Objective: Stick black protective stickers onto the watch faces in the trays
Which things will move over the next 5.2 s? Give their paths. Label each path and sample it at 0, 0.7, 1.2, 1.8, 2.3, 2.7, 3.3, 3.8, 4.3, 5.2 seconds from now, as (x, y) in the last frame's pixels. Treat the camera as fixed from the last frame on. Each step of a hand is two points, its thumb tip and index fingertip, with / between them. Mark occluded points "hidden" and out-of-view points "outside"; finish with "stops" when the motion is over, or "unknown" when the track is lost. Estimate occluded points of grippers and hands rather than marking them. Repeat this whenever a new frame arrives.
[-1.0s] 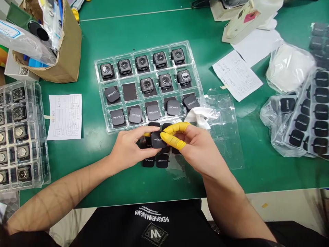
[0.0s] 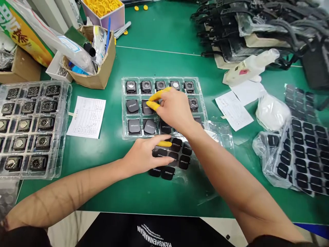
black smartwatch body: (172, 121) (176, 149) (172, 149) (169, 148) (169, 149) (169, 148) (167, 145) (168, 148) stops
white wiping cloth: (210, 132) (210, 132) (210, 132) (177, 157) (202, 125) (198, 125) stops
black protective sticker: hidden hidden hidden hidden (193, 154) (193, 154) (196, 153) (183, 156) (172, 150) (167, 148)
left hand: (172, 159)/(173, 136) (174, 163)/(170, 131) (171, 160)/(171, 143) (173, 160)/(171, 143) (174, 159)/(171, 142) (174, 160)/(175, 142) (177, 158)/(170, 138) (172, 160)/(172, 142) stops
right hand: (155, 97)/(156, 99) (175, 147)/(179, 141) (187, 149)/(182, 154) (190, 152)/(190, 152) (194, 143)/(201, 134) (198, 150)/(195, 145) (201, 153)/(198, 155) (193, 151)/(192, 149) (176, 145)/(176, 144) unknown

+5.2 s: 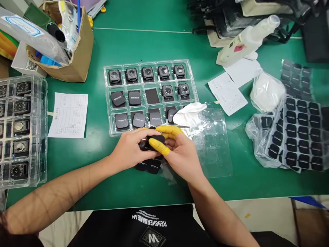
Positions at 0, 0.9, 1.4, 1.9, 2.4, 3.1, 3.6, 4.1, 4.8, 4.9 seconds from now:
black smartwatch body: (156, 143) (152, 95) stops
black smartwatch body: (168, 92) (167, 93) (155, 140) (158, 142) (157, 141) (157, 142) (159, 146) (155, 138) (158, 144) (158, 144)
white wiping cloth: (189, 115) (189, 115) (189, 115) (189, 115) (189, 117) (194, 128) stops
black protective sticker: hidden hidden hidden hidden hidden hidden (172, 146) (172, 145) (160, 144) (159, 144)
left hand: (160, 154)/(161, 136) (159, 149)/(159, 127) (155, 152)/(158, 133) (160, 154)/(157, 137) (160, 151)/(157, 134) (161, 152)/(157, 135) (163, 158)/(159, 139) (165, 154)/(156, 133) (160, 153)/(160, 136) (160, 153)/(160, 136)

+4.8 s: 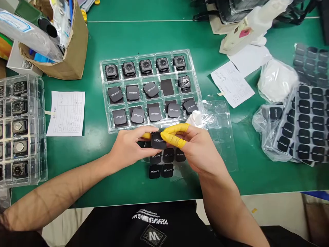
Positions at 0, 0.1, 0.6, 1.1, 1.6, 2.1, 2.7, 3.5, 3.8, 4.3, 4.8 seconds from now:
black smartwatch body: (157, 140) (157, 140) (158, 139) (169, 85) (168, 88) stops
black smartwatch body: (185, 83) (185, 83) (185, 83) (186, 82) (188, 81) (159, 140) (156, 138) (154, 140) (158, 144) (163, 156) (163, 157)
white wiping cloth: (195, 120) (195, 120) (195, 120) (195, 120) (195, 120) (195, 120) (195, 120) (161, 143) (191, 126) (192, 123) (192, 123)
black protective sticker: hidden hidden hidden hidden hidden hidden hidden hidden hidden (166, 138) (171, 132)
left hand: (160, 149)/(160, 131) (159, 149)/(159, 132) (163, 153)/(160, 133) (163, 155)/(158, 125) (161, 151)/(158, 127) (161, 151)/(159, 130) (158, 147)/(158, 132) (157, 150)/(155, 134) (162, 152)/(158, 137) (165, 161)/(167, 150) (166, 162)/(167, 150)
right hand: (160, 136)/(164, 134) (161, 135)/(164, 134) (155, 137)/(162, 121) (174, 75)/(174, 79) (179, 85)/(187, 79) (159, 140)/(160, 137) (202, 126)/(207, 121) (157, 136)/(156, 136) (184, 130)/(185, 121) (179, 133)/(171, 133) (182, 129)/(176, 128)

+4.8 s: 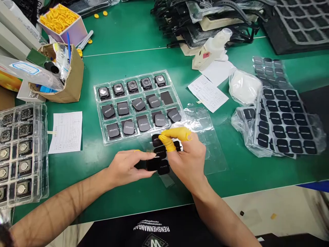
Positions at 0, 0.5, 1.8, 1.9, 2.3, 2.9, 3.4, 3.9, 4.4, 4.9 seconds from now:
black smartwatch body: (153, 163) (150, 151) (150, 150) (150, 150) (151, 152) (167, 100) stops
black smartwatch body: (160, 80) (160, 80) (160, 80) (160, 80) (160, 80) (160, 80) (167, 85) (148, 150) stops
black protective sticker: (157, 140) (167, 141) (150, 150) (149, 150) (150, 152) hidden hidden hidden hidden hidden
left hand: (156, 167)/(154, 156) (153, 161)/(151, 146) (151, 159)/(149, 144) (151, 159)/(148, 144) (150, 160)/(149, 145) (151, 158)/(144, 133) (150, 154)/(145, 135) (152, 160)/(150, 143) stops
right hand: (166, 136)/(161, 136) (164, 137)/(166, 132) (146, 148)/(154, 136) (152, 140)/(155, 134) (142, 147)/(145, 146) (163, 80)/(165, 81) (160, 91)/(163, 87) (150, 149)/(149, 148) (181, 127)/(184, 125) (151, 148)/(143, 151)

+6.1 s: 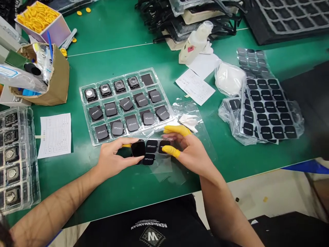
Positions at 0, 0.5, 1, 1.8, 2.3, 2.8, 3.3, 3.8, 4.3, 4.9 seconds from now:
black smartwatch body: (138, 149) (141, 155) (139, 145) (141, 148) (140, 146) (151, 103) (149, 92) (147, 82) stops
black smartwatch body: (134, 82) (134, 82) (134, 82) (134, 82) (134, 82) (134, 82) (133, 86) (133, 145) stops
black protective sticker: (164, 147) (167, 144) (214, 146) (139, 147) (139, 144) hidden hidden hidden hidden hidden
left hand: (141, 156)/(137, 142) (144, 163)/(142, 148) (143, 154)/(139, 137) (142, 155)/(140, 140) (143, 155)/(139, 141) (142, 155)/(133, 128) (142, 152)/(135, 130) (144, 158)/(134, 128) (141, 155)/(139, 138) (142, 154)/(138, 138)
right hand: (160, 144)/(162, 132) (166, 136)/(165, 133) (196, 141)/(192, 147) (140, 141)/(145, 140) (135, 143)/(142, 133) (142, 94)/(146, 101) (131, 88)/(136, 82) (130, 147)/(137, 136) (136, 146)/(142, 148) (189, 121)/(190, 121)

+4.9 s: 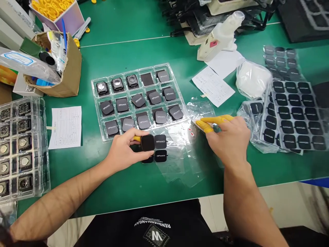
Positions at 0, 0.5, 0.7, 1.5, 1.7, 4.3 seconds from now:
white wiping cloth: (203, 123) (144, 149) (175, 132) (170, 141) hidden hidden
black protective sticker: (160, 141) (160, 141) (160, 141) (202, 150) (160, 136) hidden
right hand: (205, 122)/(206, 122) (146, 143)/(148, 144) (172, 132)/(174, 129) (191, 141)/(192, 146) (165, 140)/(168, 136) unknown

